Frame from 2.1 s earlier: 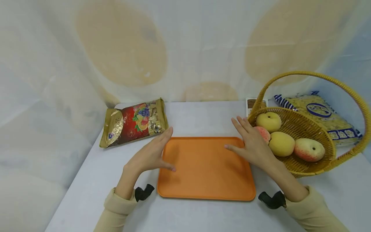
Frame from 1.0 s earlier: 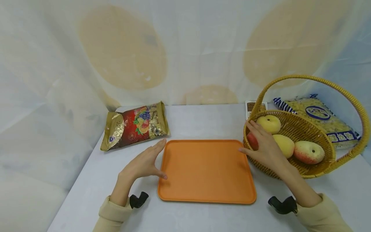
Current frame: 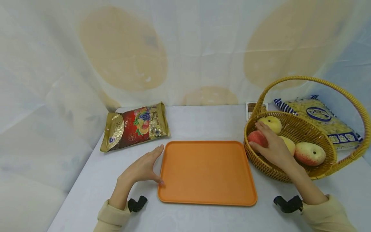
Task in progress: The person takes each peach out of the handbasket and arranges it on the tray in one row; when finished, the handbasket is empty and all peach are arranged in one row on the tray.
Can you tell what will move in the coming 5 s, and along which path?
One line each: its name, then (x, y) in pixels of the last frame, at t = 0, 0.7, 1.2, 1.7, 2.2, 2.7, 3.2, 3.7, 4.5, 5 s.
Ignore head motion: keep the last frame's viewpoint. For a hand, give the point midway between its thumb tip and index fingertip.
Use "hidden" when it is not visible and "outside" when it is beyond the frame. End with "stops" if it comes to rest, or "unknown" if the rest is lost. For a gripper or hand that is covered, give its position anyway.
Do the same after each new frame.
pink and cream peach: (257, 140) (257, 140) (256, 140) (256, 141) (256, 140) (257, 136) (255, 132) (250, 129) (237, 130) (229, 132)
right hand: (253, 133) (256, 136) (256, 138) (257, 140) (257, 140) (258, 136) (256, 132) (251, 129) (237, 131) (230, 132)

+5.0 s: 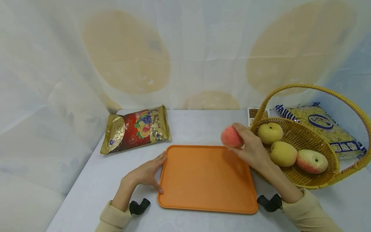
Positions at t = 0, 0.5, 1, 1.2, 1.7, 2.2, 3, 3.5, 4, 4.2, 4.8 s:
pink and cream peach: (232, 138) (227, 140) (218, 142) (214, 144) (206, 146) (198, 147) (183, 151) (178, 151) (174, 152) stops
right hand: (232, 137) (227, 140) (218, 143) (214, 144) (205, 146) (197, 147) (181, 151) (177, 151) (175, 151) (175, 151) (178, 148)

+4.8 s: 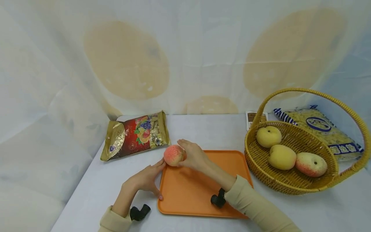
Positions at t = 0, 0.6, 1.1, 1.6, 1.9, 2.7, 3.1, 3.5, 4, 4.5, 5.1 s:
right hand: (178, 153) (184, 150) (187, 148) (192, 146) (195, 144) (203, 141) (207, 140) (213, 140) (222, 139) (233, 138) (242, 139)

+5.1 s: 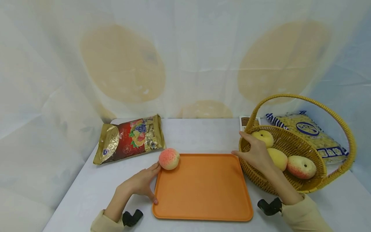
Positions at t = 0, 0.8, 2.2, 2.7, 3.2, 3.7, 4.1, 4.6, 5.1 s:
yellow peach: (275, 160) (275, 160) (272, 159) (272, 158) (271, 158) (268, 157) (266, 156) (264, 153) (262, 152)
right hand: (237, 142) (246, 143) (266, 151) (266, 152) (268, 156) (264, 157) (263, 154) (262, 153) (259, 151)

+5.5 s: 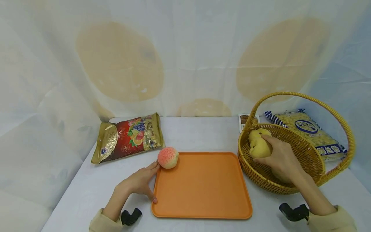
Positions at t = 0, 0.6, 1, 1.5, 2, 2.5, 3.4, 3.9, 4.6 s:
yellow peach: (260, 149) (259, 148) (257, 147) (254, 146) (251, 145) (247, 143) (239, 144) (230, 145) (223, 148)
right hand: (259, 148) (257, 147) (255, 146) (251, 145) (248, 144) (244, 142) (237, 143) (228, 144) (221, 148)

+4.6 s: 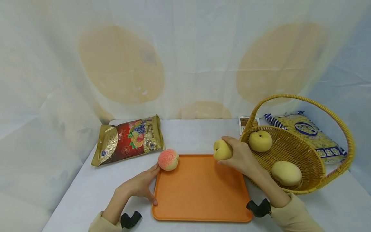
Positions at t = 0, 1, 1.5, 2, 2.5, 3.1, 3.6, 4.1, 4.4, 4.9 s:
yellow peach: (224, 150) (213, 152) (207, 154) (203, 156) (199, 158) (194, 160) (190, 160) (187, 160) stops
right hand: (221, 150) (210, 152) (204, 155) (200, 156) (196, 158) (191, 160) (187, 162) (185, 161) stops

